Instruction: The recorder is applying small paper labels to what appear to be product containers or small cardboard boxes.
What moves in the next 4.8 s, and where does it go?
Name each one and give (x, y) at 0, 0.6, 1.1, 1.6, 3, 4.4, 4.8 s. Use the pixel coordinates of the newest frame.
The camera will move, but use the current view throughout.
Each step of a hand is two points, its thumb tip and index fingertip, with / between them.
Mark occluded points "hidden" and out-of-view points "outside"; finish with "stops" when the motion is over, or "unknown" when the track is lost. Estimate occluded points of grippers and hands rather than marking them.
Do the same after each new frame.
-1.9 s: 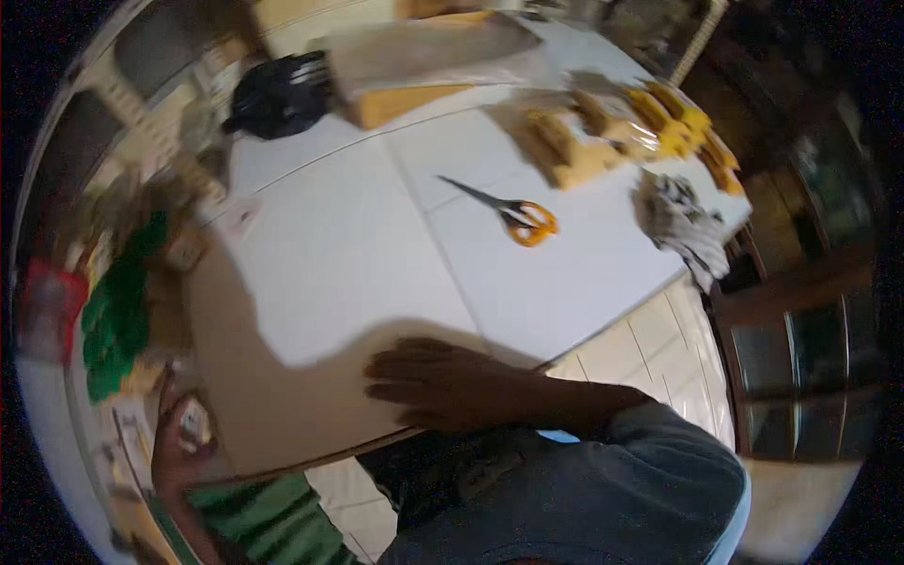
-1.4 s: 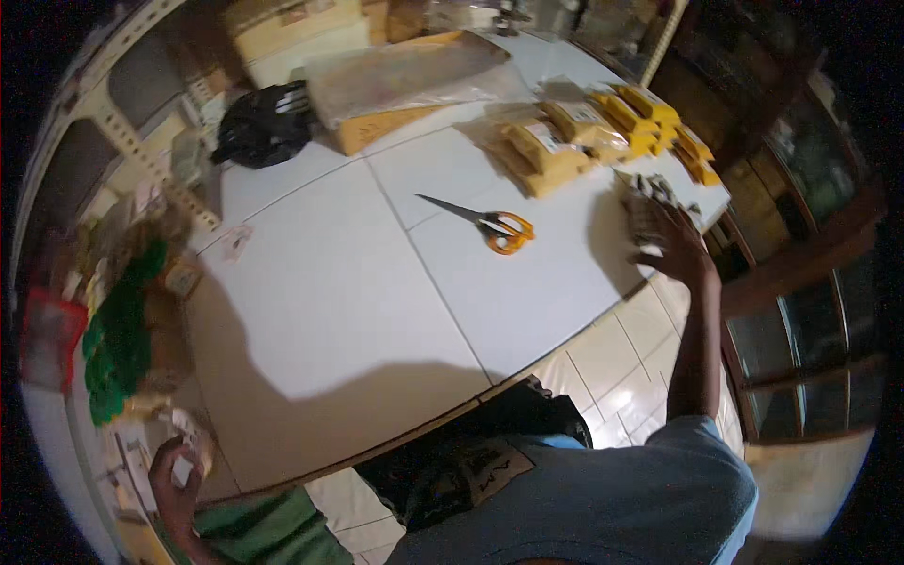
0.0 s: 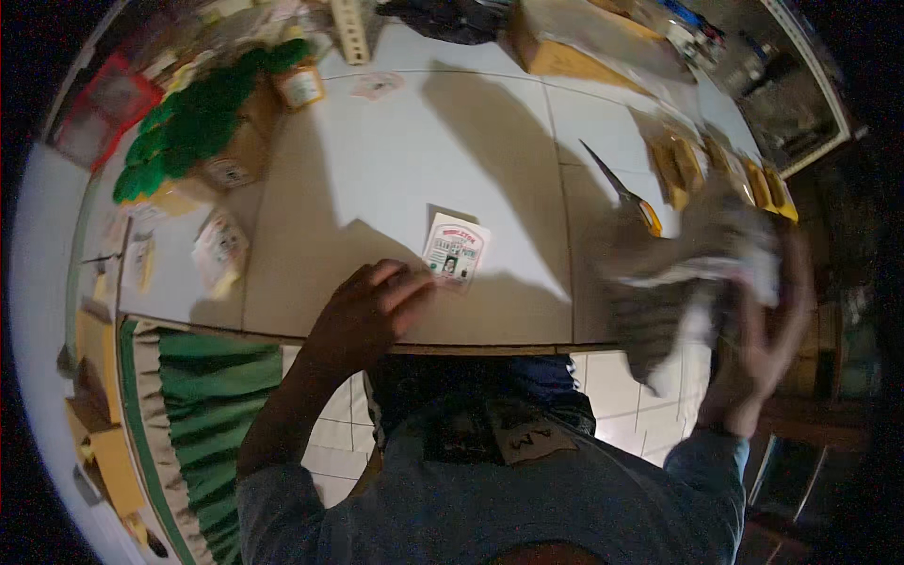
checkered cloth: (685, 282) (502, 213) (482, 181) (499, 150) (572, 184) (629, 203) (609, 188)
printed paper label: (455, 250) (437, 242) (420, 235) hidden (440, 248) (551, 65) (551, 65)
left hand: (409, 306)/(414, 284) (392, 318)/(386, 284) (385, 301)/(385, 272) (397, 301)/(400, 272) (419, 289)/(411, 275) (304, 205)/(296, 183) (306, 246)/(304, 217)
right hand: (732, 286)/(767, 237) (417, 273)/(392, 251) (454, 163)/(436, 111) (427, 247)/(385, 221) (508, 262)/(490, 220) (566, 271)/(558, 225) (533, 244)/(521, 219)

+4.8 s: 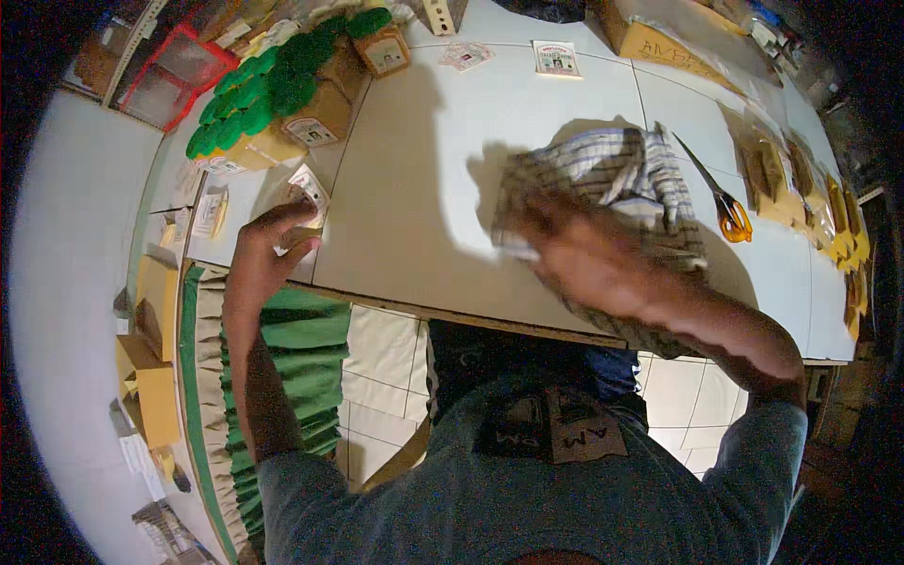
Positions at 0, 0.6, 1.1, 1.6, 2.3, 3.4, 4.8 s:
checkered cloth: (614, 191) (634, 247) (637, 247) (628, 243) (629, 242) (619, 225) (604, 214)
printed paper label: hidden hidden hidden hidden (291, 193) (517, 238) hidden
left hand: (312, 243)/(310, 214) (307, 217)/(307, 202) (311, 216)/(308, 200) (306, 214)/(304, 202) (299, 221)/(294, 212) (481, 304)/(477, 277) (498, 276)/(501, 232)
right hand: (539, 245)/(527, 220) (631, 316)/(632, 272) (649, 288)/(660, 247) (644, 288)/(655, 246) (639, 286)/(652, 245) (610, 284)/(616, 231) (525, 214)/(528, 190)

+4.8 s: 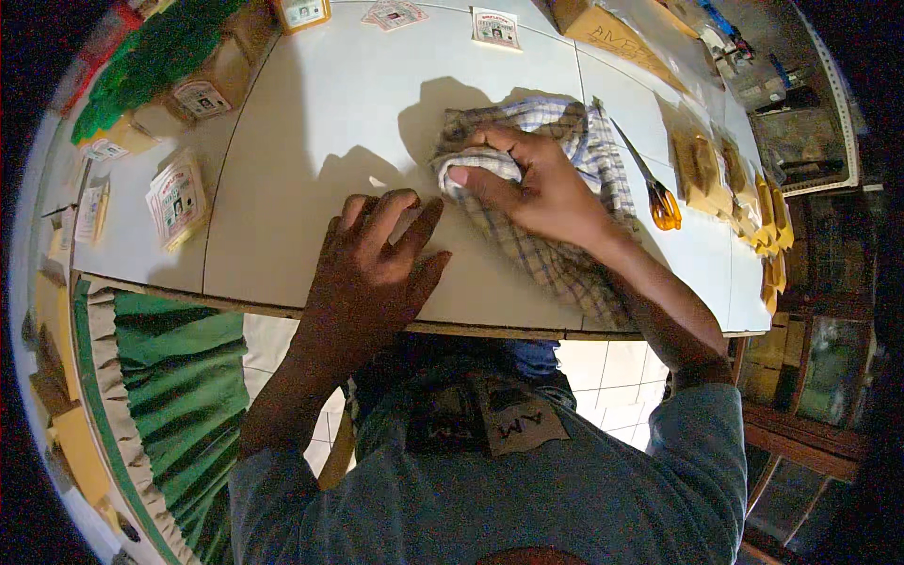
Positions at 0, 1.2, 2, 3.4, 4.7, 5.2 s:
checkered cloth: (551, 184) (560, 212) (566, 196) (609, 184) (619, 189) (613, 181)
printed paper label: hidden hidden hidden (471, 198) (455, 214) outside
left hand: (434, 257)/(435, 206) (412, 233)/(422, 210) (395, 202)/(432, 151) (408, 261)/(435, 214) (420, 259)/(440, 238) outside
right hand: (461, 185)/(463, 157) (497, 206)/(482, 169) (471, 222)/(447, 183) (512, 170)/(505, 129) (518, 184)/(503, 151) (499, 178)/(504, 138)

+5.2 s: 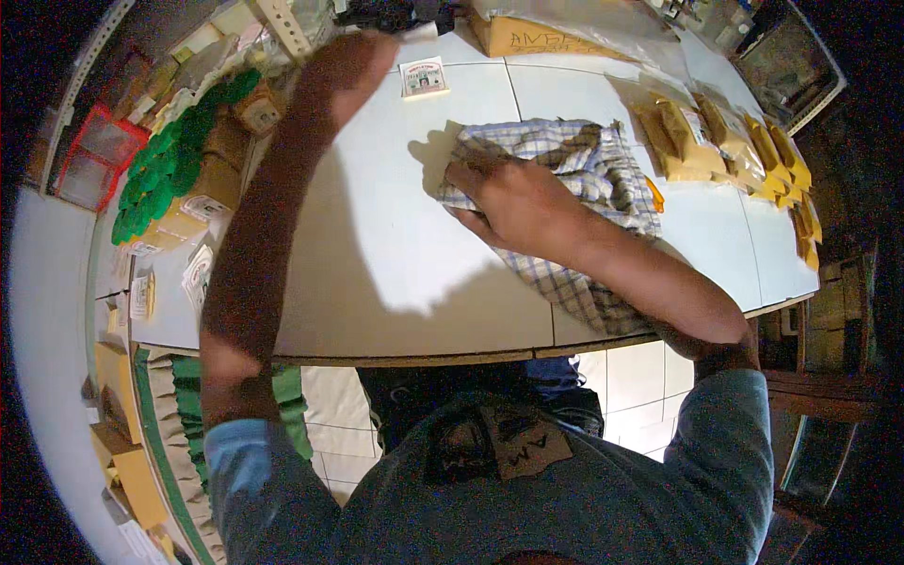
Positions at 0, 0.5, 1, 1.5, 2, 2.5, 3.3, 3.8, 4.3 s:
checkered cloth: (572, 184) (580, 189) (575, 196) (567, 194) (570, 193) (570, 196) (576, 198) (492, 213) (524, 219)
printed paper label: (417, 32) (436, 75) stops
printed paper label: hidden hidden hidden (214, 267) (216, 263) (216, 264) (412, 251) (413, 259) (420, 249)
left hand: (371, 61)/(372, 49) (399, 224)/(393, 212) (289, 409)/(282, 400) (217, 306)/(210, 286) (216, 295)/(213, 282) (209, 299)/(213, 289) (394, 309)/(402, 291) (384, 304)/(381, 285) (388, 304)/(391, 286)
right hand: (460, 212)/(456, 175) (474, 205)/(469, 167) (477, 197)/(473, 163) (478, 197)/(473, 164) (479, 194)/(479, 165) (478, 196)/(477, 164) (477, 190)/(474, 158) (434, 258)/(417, 219) (505, 307)/(475, 263)

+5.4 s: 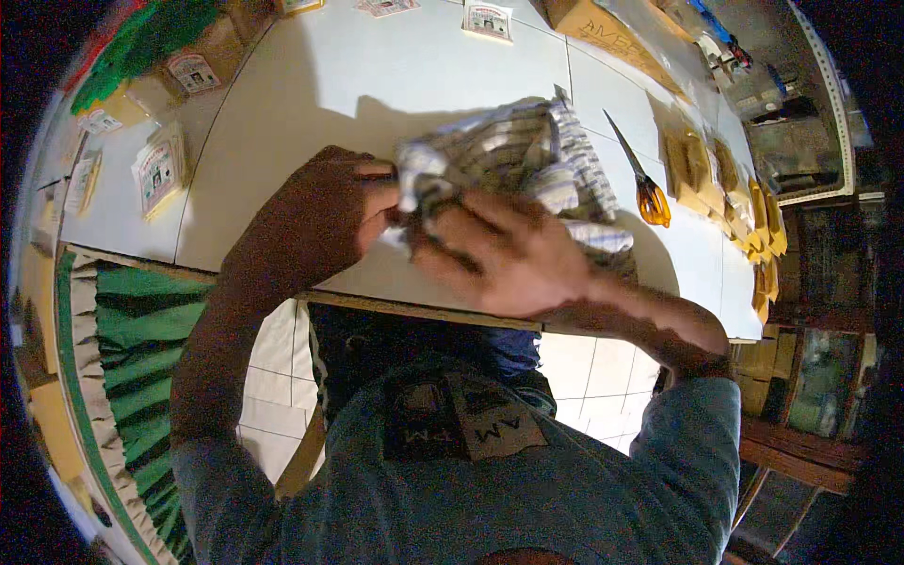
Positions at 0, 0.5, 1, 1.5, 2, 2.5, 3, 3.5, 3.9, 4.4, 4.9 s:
checkered cloth: (516, 169) (524, 164) (528, 150) (555, 173) (599, 164) (613, 167) (602, 171) (592, 164) (594, 167) (596, 168) (606, 188)
printed paper label: hidden hidden (432, 228) (415, 210) outside (491, 22) stops
printed paper label: hidden hidden hidden hidden hidden hidden hidden (167, 155) (168, 154) (130, 150) (434, 157)
left hand: (401, 210)/(391, 203) (391, 274)/(393, 236) (385, 291)/(396, 236) (388, 260)/(396, 226) outside (458, 16)/(471, 6) (157, 174)/(160, 145) (145, 209)/(147, 192) (148, 206)/(151, 191) (90, 181)/(96, 163) (375, 188)/(394, 163)
right hand: (455, 273)/(439, 252) (437, 246)/(399, 203) (444, 204)/(422, 161) (490, 242)/(460, 206) (506, 201)/(505, 164) (506, 202)/(504, 165) (516, 196)/(518, 159) (515, 191)/(516, 155) (515, 190)/(518, 154) (513, 190)/(517, 158) (531, 162)/(539, 136)

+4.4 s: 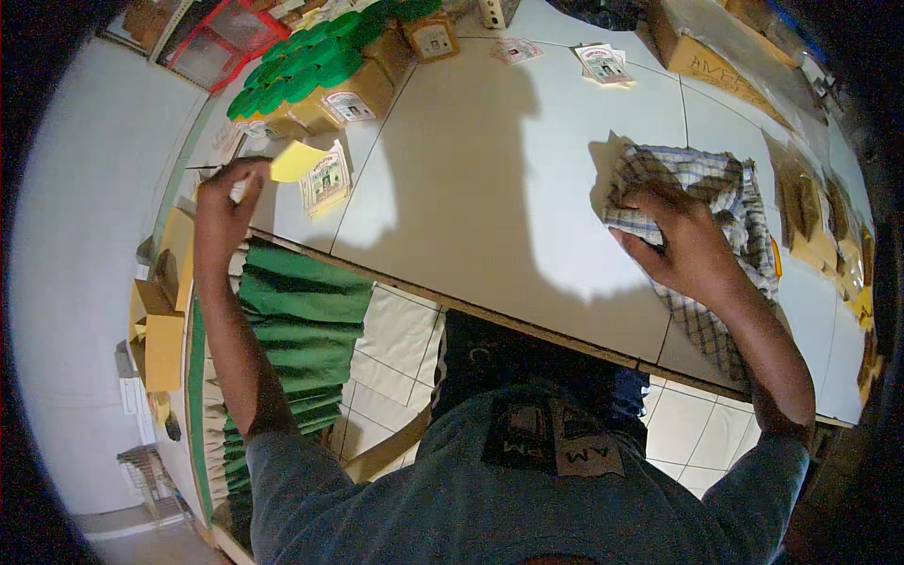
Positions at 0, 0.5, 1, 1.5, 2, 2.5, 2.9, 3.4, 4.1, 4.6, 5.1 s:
checkered cloth: (703, 212) (711, 232) (679, 208) (680, 210) (695, 214) (710, 214) (634, 277) (673, 273) (631, 191) (640, 192) (685, 205)
printed paper label: (297, 161) (555, 197) (568, 210) (579, 221) (574, 205) (499, 140) (516, 196) (537, 183) (525, 204) (520, 200) (544, 191)
left hand: (259, 178)/(265, 165) (503, 219)/(519, 199) (569, 220)/(565, 215) (571, 239)/(572, 219) (565, 230)/(571, 215) (455, 164)/(464, 146) (477, 213)/(487, 196) (521, 253)/(527, 225) (501, 243)/(507, 219) (503, 249)/(504, 223) (504, 245)/(503, 228)
right hand: (628, 231)/(631, 200) (642, 205)/(650, 180) (619, 279)/(609, 239) (620, 235)/(626, 200) (629, 234)/(630, 190) (602, 196)/(607, 172) (560, 336)/(553, 301) (691, 236)/(700, 209) (523, 197)/(509, 162) (548, 208)/(532, 171) (590, 200)/(581, 161)

